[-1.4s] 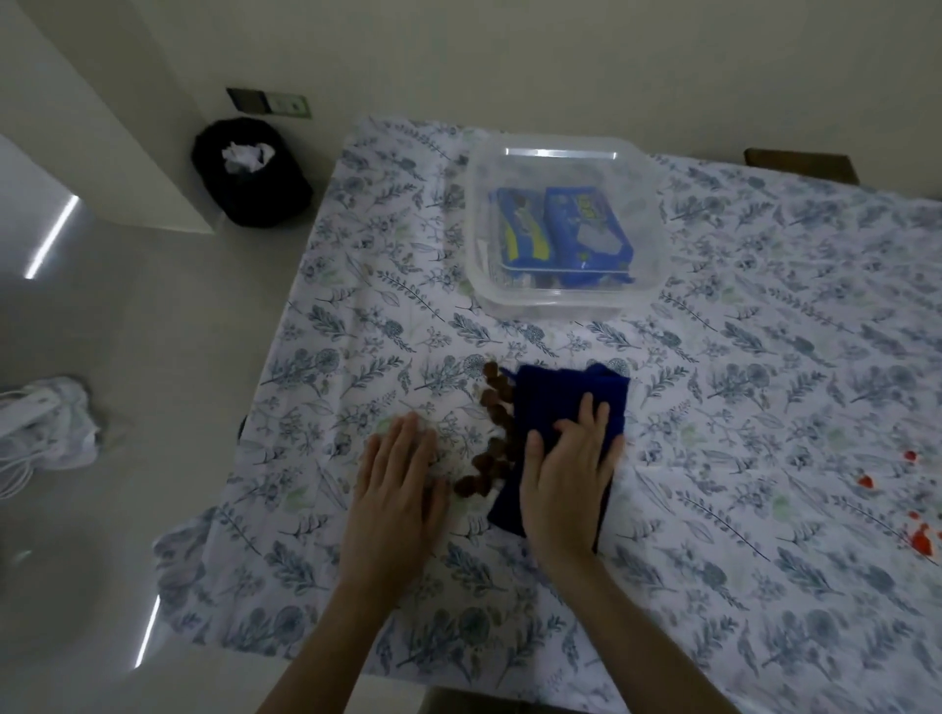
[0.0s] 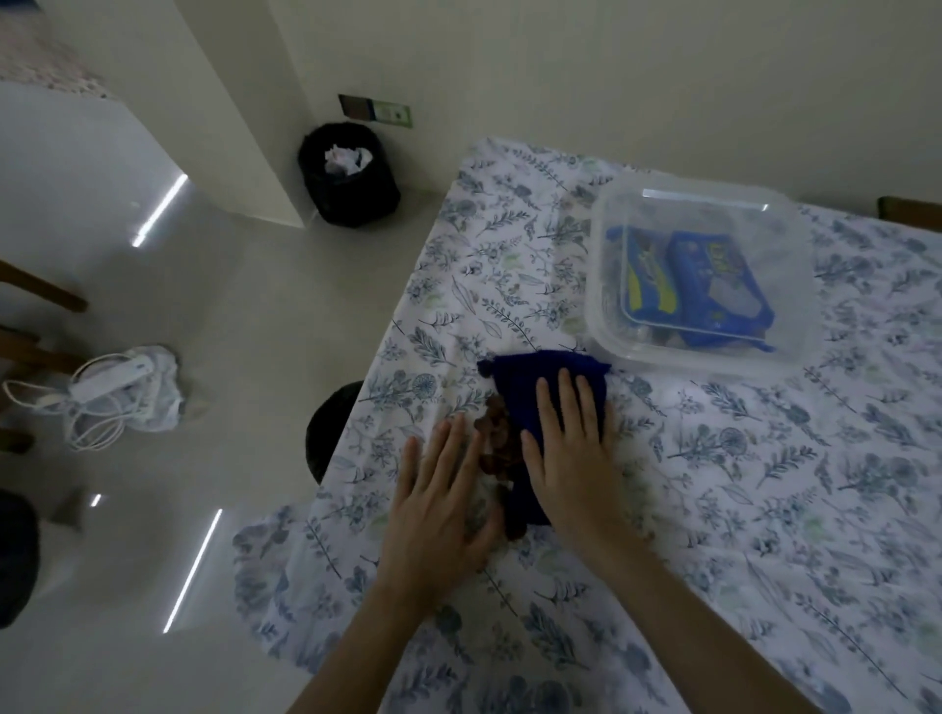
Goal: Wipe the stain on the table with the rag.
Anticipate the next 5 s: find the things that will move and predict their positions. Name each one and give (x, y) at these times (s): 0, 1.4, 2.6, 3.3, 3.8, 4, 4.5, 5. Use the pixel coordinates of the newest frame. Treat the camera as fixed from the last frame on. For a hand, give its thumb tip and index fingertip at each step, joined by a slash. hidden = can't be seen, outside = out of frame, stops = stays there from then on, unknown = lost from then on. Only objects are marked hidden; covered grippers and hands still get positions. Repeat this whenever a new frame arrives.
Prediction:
dark blue rag: (548, 434) (523, 437) (490, 431) (455, 405) (411, 412) (410, 409) (481, 454) (423, 418)
pile of brown food scraps: (496, 442) (466, 420) (430, 419) hidden hidden hidden hidden hidden
left hand: (499, 500)/(472, 431) (383, 451)/(378, 400) (356, 496)/(342, 443) (341, 504)/(326, 446) (353, 494)/(331, 445) (355, 480)/(333, 431) (370, 464)/(342, 412) (340, 470)/(327, 426)
right hand: (529, 427)/(548, 384) (490, 425)/(545, 396) (456, 429)/(507, 395) (432, 405)/(460, 361) (380, 416)/(419, 371) (393, 416)/(420, 369) (448, 453)/(493, 411) (405, 423)/(427, 378)

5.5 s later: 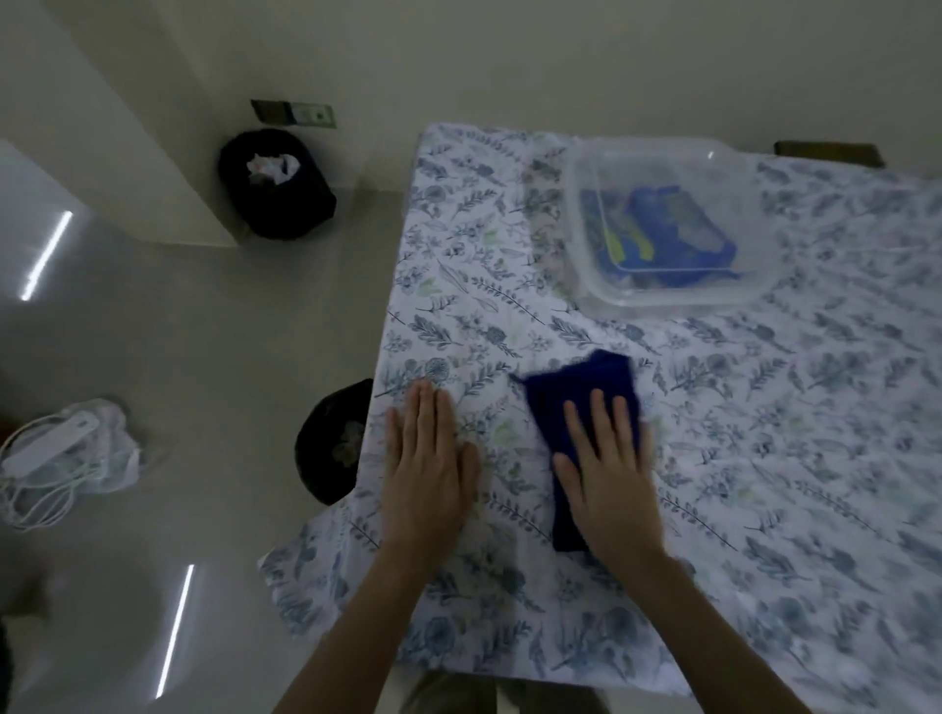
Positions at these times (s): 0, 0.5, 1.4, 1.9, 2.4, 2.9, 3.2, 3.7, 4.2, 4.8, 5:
dark blue rag: (587, 442) (634, 468) outside outside outside outside outside outside outside outside outside
left hand: (464, 442)/(434, 399) (539, 452)/(517, 411) (918, 430)/(896, 378) (923, 425)/(901, 377) (922, 422)/(907, 379) (918, 419)/(895, 380) (876, 426)/(858, 390) (872, 426)/(853, 390) stops
right hand: (558, 451)/(574, 406) (633, 494)/(613, 448) outside outside outside outside outside/(922, 479) outside outside (935, 533)/(928, 483) outside

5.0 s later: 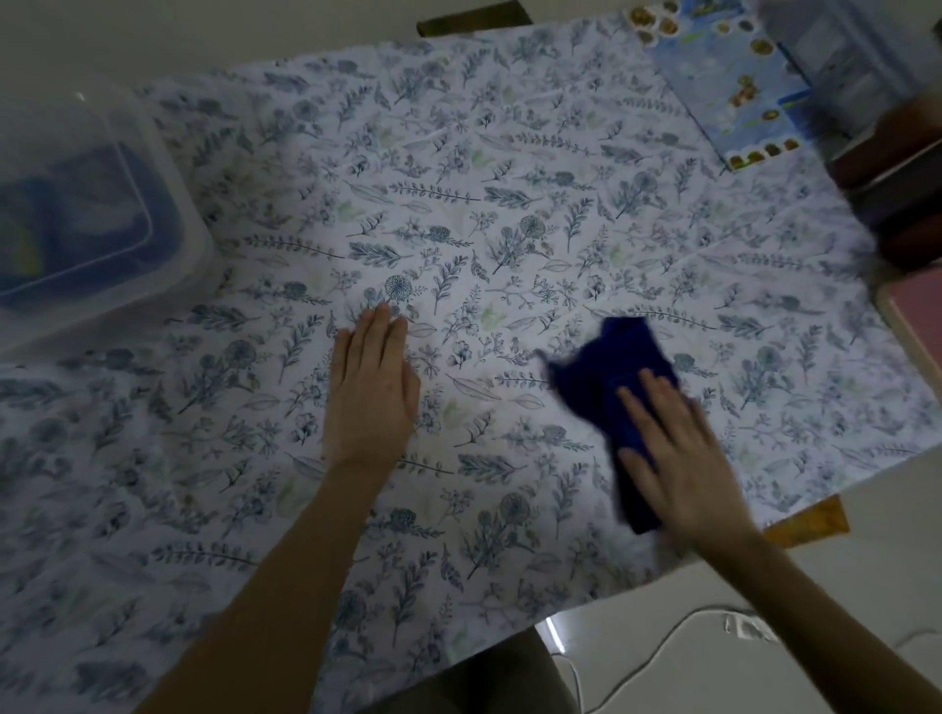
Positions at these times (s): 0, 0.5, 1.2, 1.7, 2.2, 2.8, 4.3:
dark blue rag: (624, 409) (479, 349) (638, 278) (677, 397) (495, 374) (536, 266) (796, 329)
left hand: (402, 359)/(396, 321) (395, 364)/(397, 320) (495, 346)/(471, 314) (378, 393)/(345, 365) (379, 391)/(344, 363) (377, 397)/(343, 366) (633, 329)/(594, 292)
right hand: (628, 448)/(626, 396) (461, 384)/(458, 334) (617, 301)/(623, 266) (690, 431)/(665, 387) (496, 410)/(477, 363) (516, 287)/(522, 249) (783, 356)/(778, 315)

